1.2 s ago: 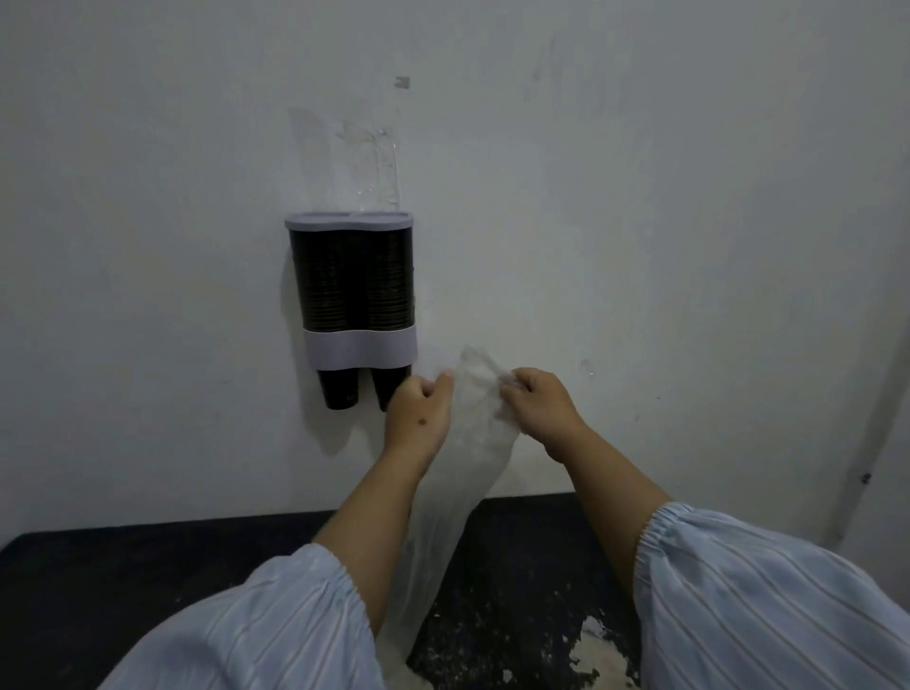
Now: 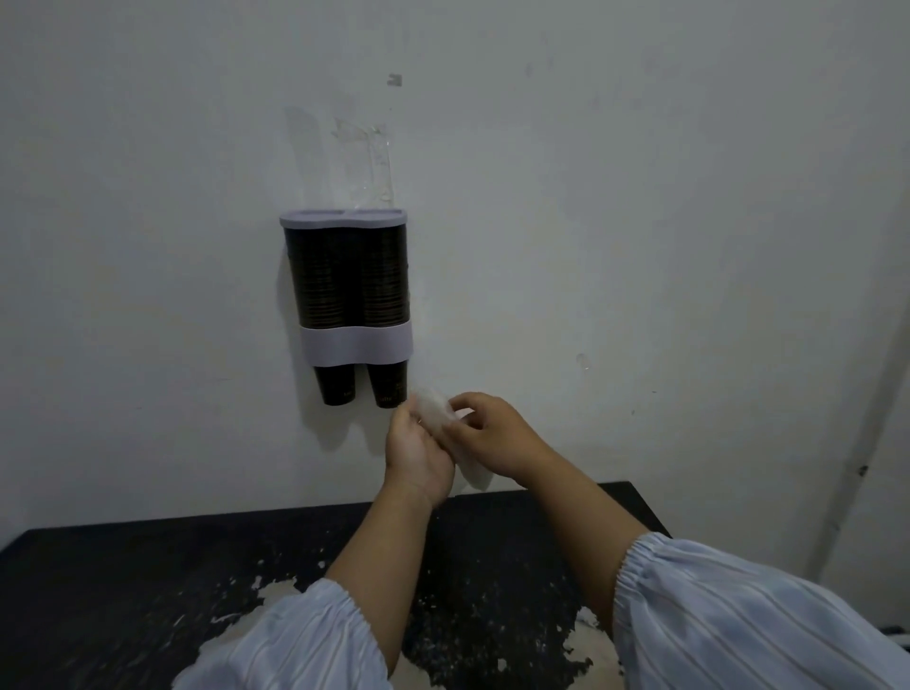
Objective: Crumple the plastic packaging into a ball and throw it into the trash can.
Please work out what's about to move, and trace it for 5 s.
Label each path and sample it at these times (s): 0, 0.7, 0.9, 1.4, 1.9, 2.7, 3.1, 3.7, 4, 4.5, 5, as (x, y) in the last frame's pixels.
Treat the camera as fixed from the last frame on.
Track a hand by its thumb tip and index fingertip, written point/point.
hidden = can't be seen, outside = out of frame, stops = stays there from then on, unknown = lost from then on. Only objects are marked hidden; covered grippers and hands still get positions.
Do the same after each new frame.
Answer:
translucent plastic sleeve: (452, 437) (455, 460) (453, 447) (441, 429) (456, 460) (449, 468) (447, 463) (450, 436) (449, 455) (452, 432) (451, 459)
left hand: (417, 396)/(446, 399) (409, 389)/(463, 401) (424, 399)/(454, 406) (424, 399)/(461, 406) (439, 420)/(457, 420) (421, 419)/(453, 421) (421, 421)/(457, 429) (416, 420)/(446, 411) (426, 423)/(460, 426) (409, 420)/(447, 409) (436, 427)/(457, 419)
right hand: (440, 418)/(441, 402) (423, 421)/(433, 410) (439, 417)/(444, 400) (429, 422)/(436, 418) (450, 425)/(458, 406) (427, 431)/(427, 416) (447, 443)/(439, 422) (438, 441)/(443, 420) (448, 437)/(445, 424) (439, 439)/(444, 439) (461, 436)/(461, 437)

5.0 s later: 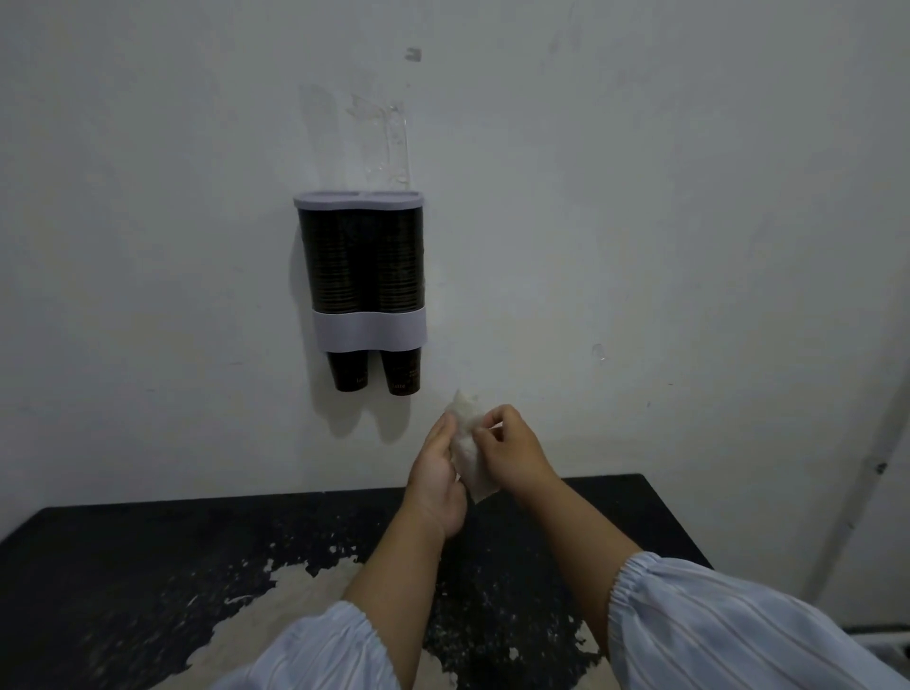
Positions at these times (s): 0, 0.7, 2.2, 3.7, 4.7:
translucent plastic sleeve: (468, 448) (469, 420) (460, 442) outside outside
left hand: (454, 415)/(474, 408) (443, 409)/(472, 399) (445, 419)/(452, 430) outside outside
right hand: (479, 425)/(478, 426) (465, 426)/(466, 434) (461, 450)/(468, 427) outside outside

